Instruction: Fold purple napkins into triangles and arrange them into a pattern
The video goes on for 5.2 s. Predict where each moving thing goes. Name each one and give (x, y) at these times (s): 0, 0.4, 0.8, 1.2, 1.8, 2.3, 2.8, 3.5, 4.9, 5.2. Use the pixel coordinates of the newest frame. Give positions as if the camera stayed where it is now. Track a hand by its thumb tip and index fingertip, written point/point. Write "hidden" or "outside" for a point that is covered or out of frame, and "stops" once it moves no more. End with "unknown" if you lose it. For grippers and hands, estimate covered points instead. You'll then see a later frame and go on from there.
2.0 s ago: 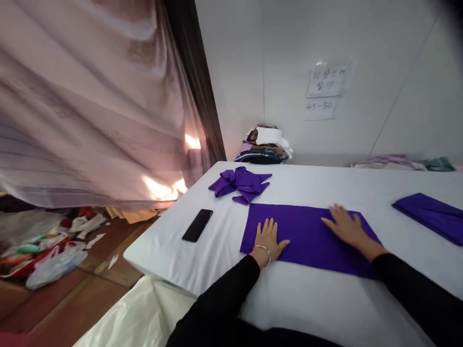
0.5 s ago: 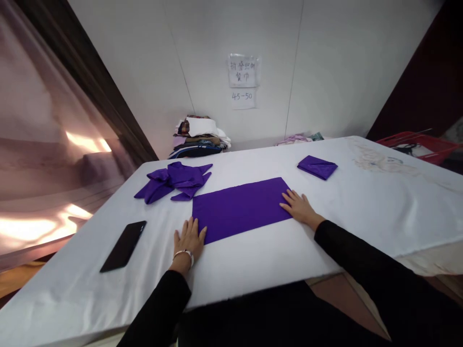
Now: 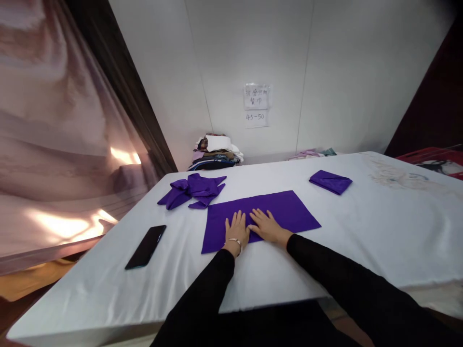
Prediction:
left hand: (248, 225)/(243, 214) (212, 225)/(207, 218) (244, 209)/(240, 203) (224, 208)/(217, 203) (239, 223)/(233, 214) (221, 226)/(214, 219) (216, 231)/(211, 223) (237, 210)/(232, 204) (209, 233)/(205, 226) (210, 231)/(206, 231)
right hand: (250, 226)/(250, 214) (289, 209)/(290, 201) (249, 210)/(250, 201) (279, 197)/(282, 191) (244, 227)/(244, 214) (290, 217)/(292, 205) (280, 221)/(281, 209) (244, 210)/(245, 202) (288, 228)/(286, 215) (298, 224)/(295, 219)

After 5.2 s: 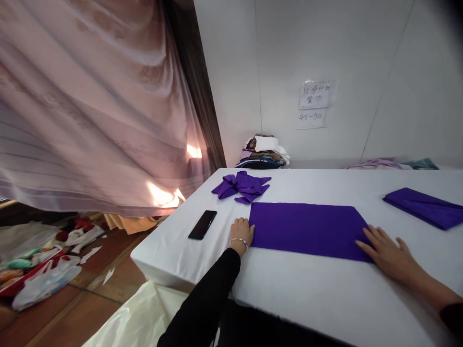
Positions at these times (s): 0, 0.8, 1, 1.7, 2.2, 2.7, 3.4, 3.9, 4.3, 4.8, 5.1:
purple cloth napkin: (307, 228) (316, 222) (328, 224) (331, 226) (337, 227) (340, 227) (341, 224) (341, 224) (341, 223) (338, 224) (335, 223)
left hand: (254, 224)/(250, 223) (277, 200)/(273, 199) (323, 193)/(317, 189) (316, 224)/(314, 214) (328, 236)/(322, 225) (331, 240)/(325, 227) (329, 241)/(322, 228) (324, 250)/(327, 240) (320, 244)/(323, 249) (322, 247)/(321, 249) (332, 252)/(333, 246)
right hand: (359, 247)/(353, 239) (306, 232)/(301, 220) (338, 212)/(324, 210) (346, 219)/(346, 213) (358, 220)/(357, 212) (365, 221)/(361, 208) (372, 220)/(378, 212) (407, 250)/(402, 241) (400, 254)/(391, 249) (380, 261)/(369, 247) (362, 253)/(353, 234)

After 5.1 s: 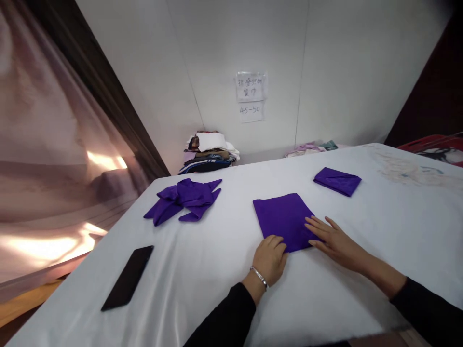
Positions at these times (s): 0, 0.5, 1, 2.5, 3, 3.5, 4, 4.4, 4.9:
left hand: (287, 255)/(287, 247) (300, 272)/(284, 241) (298, 270)/(284, 240) (296, 269)/(283, 241) (297, 270)/(282, 240) (299, 272)/(282, 239) (297, 265)/(282, 238) (281, 226)/(276, 217) (274, 211)/(264, 202)
right hand: (309, 245)/(300, 227) (261, 230)/(252, 218) (249, 216)/(243, 205) (275, 201)/(275, 192) (276, 223)/(272, 209) (299, 235)/(295, 219) (309, 255)/(299, 232) (303, 265)/(292, 241) (269, 283)/(257, 251)

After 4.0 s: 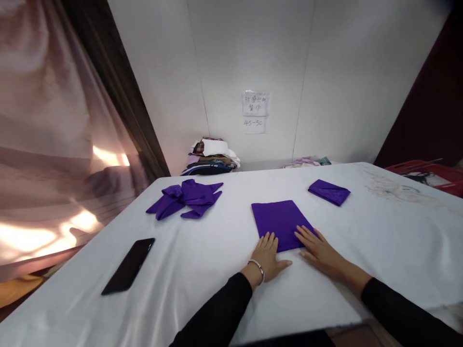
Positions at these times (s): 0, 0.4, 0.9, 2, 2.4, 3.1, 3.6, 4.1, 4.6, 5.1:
purple cloth napkin: (282, 223) (282, 223) (282, 223) (282, 223) (284, 223) (267, 234) (263, 234) stops
left hand: (291, 261)/(278, 238) (278, 227)/(273, 219) (271, 214)/(262, 206) (254, 206)/(252, 204) (278, 249)/(277, 240) (240, 240)/(244, 243) (259, 251)/(261, 239) (243, 243)/(236, 228) stops
right hand: (301, 254)/(294, 234) (296, 262)/(287, 241) (264, 275)/(255, 247) (265, 280)/(255, 247) (292, 255)/(282, 240) (302, 288)/(284, 272) (268, 246)/(259, 233) (235, 238)/(229, 226) (258, 207)/(258, 201) (289, 224)/(288, 220)

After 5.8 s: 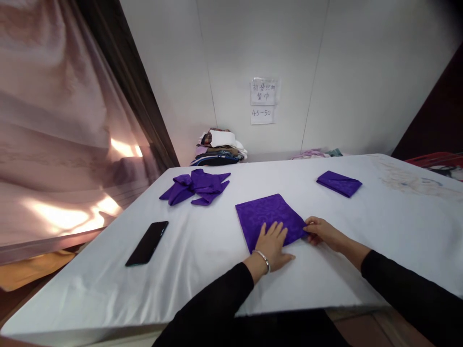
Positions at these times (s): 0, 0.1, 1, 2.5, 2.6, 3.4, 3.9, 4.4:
left hand: (294, 254)/(286, 227) (297, 258)/(292, 231) (261, 243)/(254, 229) (236, 256)/(238, 243) (236, 256)/(238, 245) (237, 261)/(238, 263) (269, 229)/(265, 219) (269, 229)/(259, 216)
right hand: (302, 229)/(303, 226) (303, 233)/(301, 224) (271, 218)/(271, 219) (260, 212)/(261, 204) (260, 212)/(261, 204) (260, 212)/(262, 205) (260, 211)/(260, 203) (268, 204)/(268, 197)

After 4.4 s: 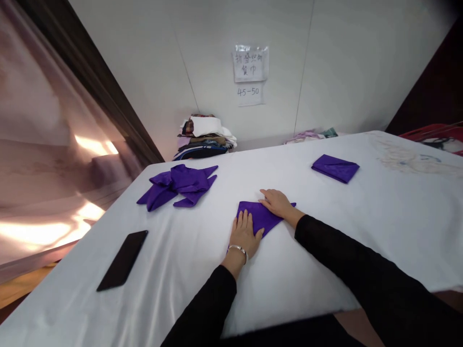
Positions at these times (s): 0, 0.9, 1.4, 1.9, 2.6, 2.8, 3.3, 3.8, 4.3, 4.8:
left hand: (261, 228)/(250, 214) (263, 230)/(251, 213) (263, 237)/(248, 219) (243, 265)/(227, 242) (256, 265)/(240, 238) (247, 270)/(231, 245) (264, 230)/(245, 213) stops
right hand: (260, 200)/(260, 192) (243, 222)/(237, 208) (242, 219)/(237, 207) (241, 222)/(237, 207) (242, 220)/(237, 207) (241, 220)/(237, 206) (245, 215)/(238, 205) (255, 219)/(251, 204) (283, 198)/(282, 189) unknown

